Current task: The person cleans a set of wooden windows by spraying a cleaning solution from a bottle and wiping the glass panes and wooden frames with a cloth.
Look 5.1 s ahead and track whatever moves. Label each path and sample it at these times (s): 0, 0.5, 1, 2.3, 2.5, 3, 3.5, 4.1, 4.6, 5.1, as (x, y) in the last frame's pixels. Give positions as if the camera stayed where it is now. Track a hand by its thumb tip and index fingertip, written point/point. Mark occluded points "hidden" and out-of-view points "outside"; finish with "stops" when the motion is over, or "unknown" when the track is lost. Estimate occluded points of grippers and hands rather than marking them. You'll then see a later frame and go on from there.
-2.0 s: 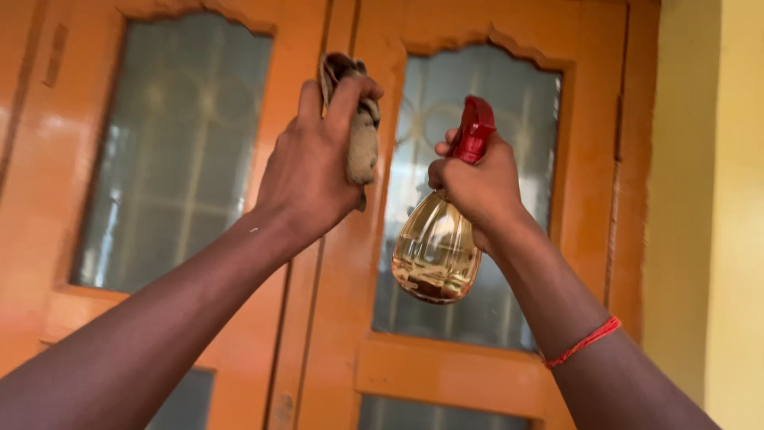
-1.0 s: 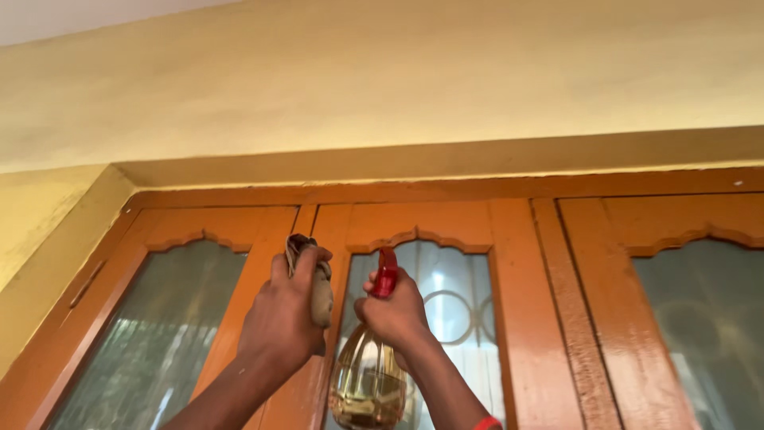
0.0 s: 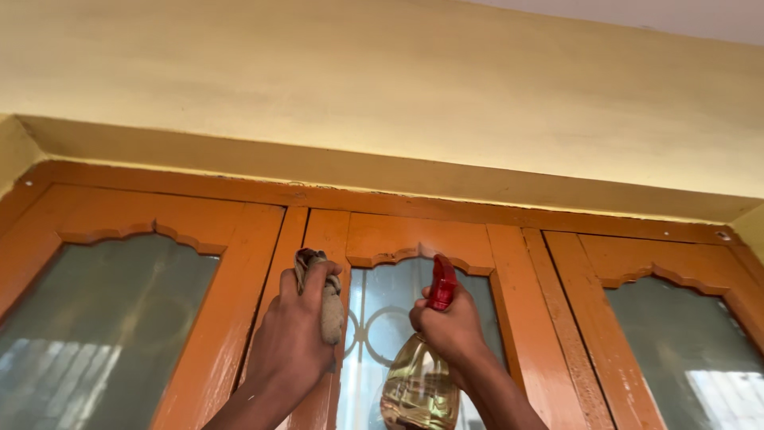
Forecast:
clear spray bottle with red trigger: (429, 352) (502, 361) (557, 373) outside outside outside outside outside outside outside
grey-brown cleaning cloth: (326, 299) (371, 310) (401, 317) (403, 368) (390, 367) (351, 374) (290, 381) (281, 394) (308, 395) (329, 412)
left hand: (337, 342)/(335, 268) (381, 378)/(377, 275) (410, 375)/(403, 283) outside/(409, 331) outside/(397, 332) outside/(360, 331) (304, 416)/(305, 338) outside/(294, 349) outside/(320, 353) outside/(342, 370)
right hand: (416, 318)/(424, 296) (483, 322)/(488, 300) (539, 330)/(542, 305) (538, 408)/(540, 373) (518, 406)/(522, 371) (461, 420)/(460, 371) outside/(380, 383) outside/(363, 404) outside outside

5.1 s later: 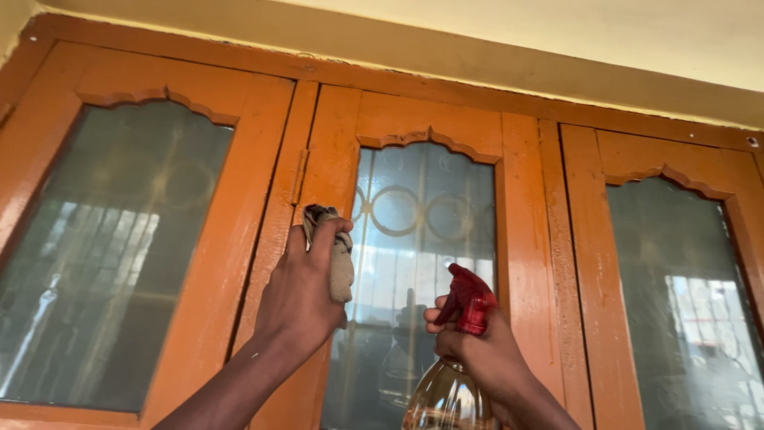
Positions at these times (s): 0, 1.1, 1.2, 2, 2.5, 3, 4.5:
clear spray bottle with red trigger: (456, 364) (593, 396) (607, 390) outside outside outside outside
grey-brown cleaning cloth: (335, 257) (438, 293) (447, 294) (478, 333) (500, 381) (529, 391) outside
left hand: (333, 312)/(347, 226) (439, 346)/(446, 264) (448, 352)/(454, 269) (490, 396)/(488, 301) outside/(508, 344) outside/(538, 355) outside
right hand: (440, 340)/(442, 302) (574, 363)/(581, 322) (584, 359)/(594, 307) (584, 397)/(583, 349) outside/(600, 385) outside/(640, 407) outside

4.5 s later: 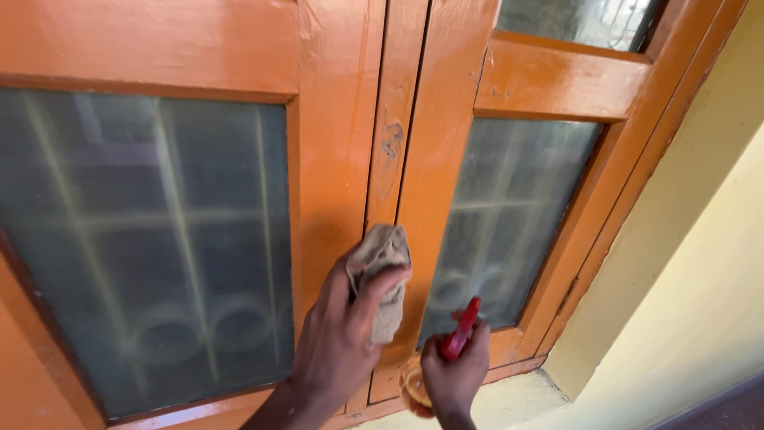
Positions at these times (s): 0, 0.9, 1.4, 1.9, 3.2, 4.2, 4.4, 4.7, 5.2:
clear spray bottle with red trigger: (439, 364) (415, 407) (420, 399) hidden hidden hidden hidden hidden hidden
grey-brown cleaning cloth: (382, 281) (367, 345) (376, 331) (373, 206) outside hidden hidden hidden hidden
left hand: (372, 324)/(403, 267) (353, 383)/(383, 337) (375, 363)/(394, 321) (378, 254)/(396, 167) outside unknown
right hand: (438, 338)/(460, 317) (407, 390)/(436, 370) (423, 388)/(452, 353) (421, 239)/(452, 178) unknown

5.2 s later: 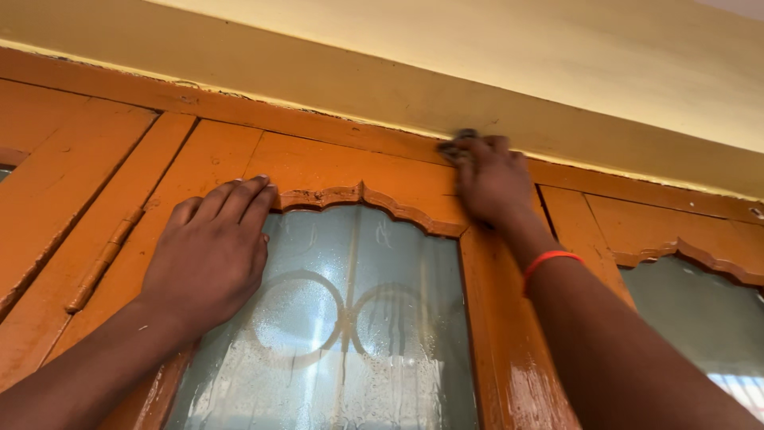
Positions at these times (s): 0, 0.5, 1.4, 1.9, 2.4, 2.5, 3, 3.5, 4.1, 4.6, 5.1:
grey-brown cleaning cloth: (463, 150) (504, 154) (508, 164) (500, 218) (475, 175) (477, 185) (495, 193) (517, 252) (493, 187) (506, 269) (492, 197)
right hand: (461, 161)/(461, 143) (486, 165)/(503, 146) (499, 178)/(507, 160) (486, 242)/(488, 215) (465, 195)/(466, 169) (467, 210)/(469, 182) (481, 211)/(485, 184) (499, 283)/(504, 245) (478, 206)/(484, 178) (488, 300)/(491, 260) (478, 220)/(481, 191)

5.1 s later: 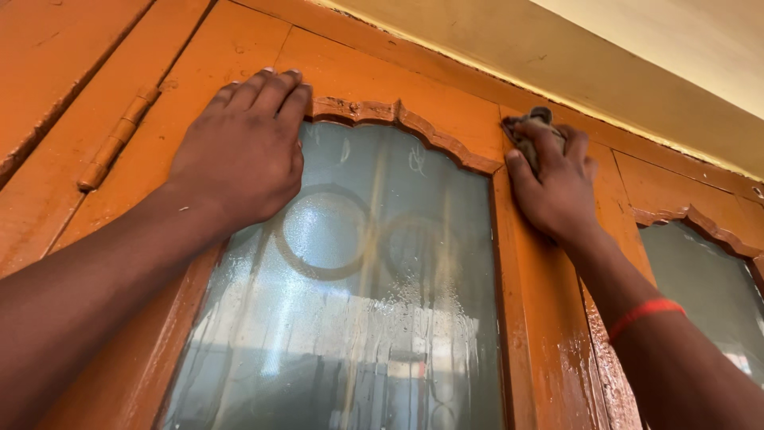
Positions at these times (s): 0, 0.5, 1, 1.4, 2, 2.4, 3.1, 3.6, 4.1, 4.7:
grey-brown cleaning cloth: (531, 134) (529, 161) (362, 63) (468, 72) (312, 9) (320, 19) (413, 66) (344, 40) (350, 55) outside
left hand: (292, 140)/(298, 82) (295, 137)/(294, 79) (298, 145)/(297, 87) (296, 144)/(296, 84) (301, 146)/(298, 90) (300, 143)/(298, 83) (315, 150)/(300, 80) (366, 103)/(384, 16) (393, 103)/(371, 35) (272, 4)/outside
right hand: (513, 156)/(519, 127) (510, 184)/(520, 151) (364, 81)/(371, 46) (477, 89)/(487, 67) (314, 23)/outside (336, 46)/(333, 15) (412, 85)/(424, 55) (361, 65)/(378, 34) (460, 129)/(480, 105) (463, 131)/(483, 103)

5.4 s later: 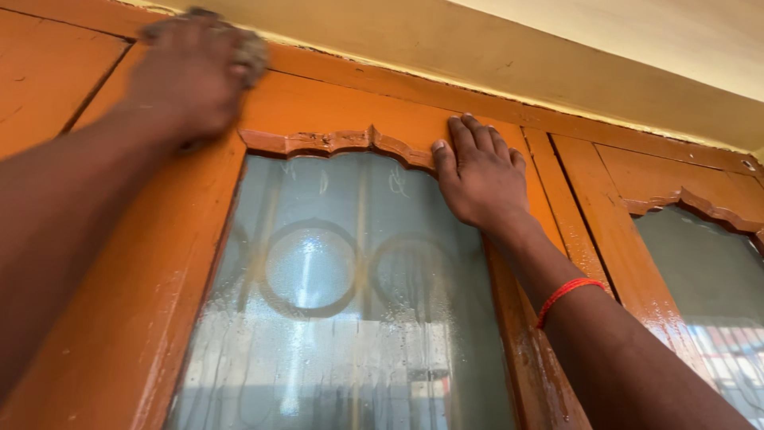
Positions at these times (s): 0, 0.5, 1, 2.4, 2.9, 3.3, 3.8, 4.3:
grey-brown cleaning cloth: (215, 50) (219, 76) (222, 65) (187, 116) (174, 121) (167, 150) outside (150, 193)
left hand: (236, 68)/(232, 28) (246, 114)/(239, 63) (251, 95)/(243, 49) (213, 157)/(205, 101) (209, 156)/(201, 101) (195, 198)/(193, 135) outside/(90, 419) (187, 239)/(187, 167)
right hand: (441, 148)/(458, 121) (442, 150)/(459, 121) (443, 150)/(459, 121) (438, 168)/(456, 130) (443, 170)/(460, 135) (454, 219)/(474, 170) (468, 253)/(480, 201) (470, 254)/(480, 210)

